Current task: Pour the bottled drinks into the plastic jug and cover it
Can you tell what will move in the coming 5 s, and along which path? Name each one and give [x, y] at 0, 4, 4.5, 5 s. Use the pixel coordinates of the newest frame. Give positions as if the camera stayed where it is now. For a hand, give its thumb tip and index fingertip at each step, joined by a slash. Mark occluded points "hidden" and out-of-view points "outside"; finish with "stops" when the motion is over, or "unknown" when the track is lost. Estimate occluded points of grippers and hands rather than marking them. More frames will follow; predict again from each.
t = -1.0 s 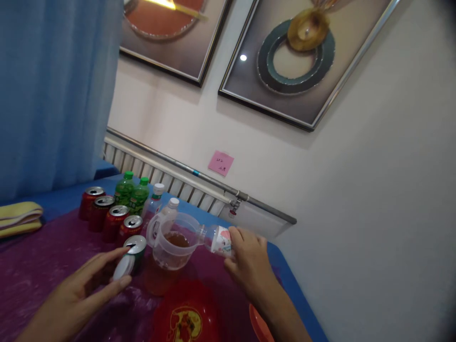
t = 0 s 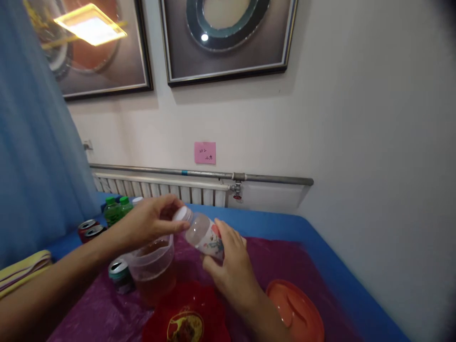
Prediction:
clear plastic bottle with pink and white label: [208, 237] [138, 231] hidden hidden
white bottle cap: [182, 216] [159, 213] stops
orange jug lid: [296, 312] [175, 312] [154, 236] [157, 235]
left hand: [188, 222]/[180, 217] [102, 318]/[137, 288] unknown

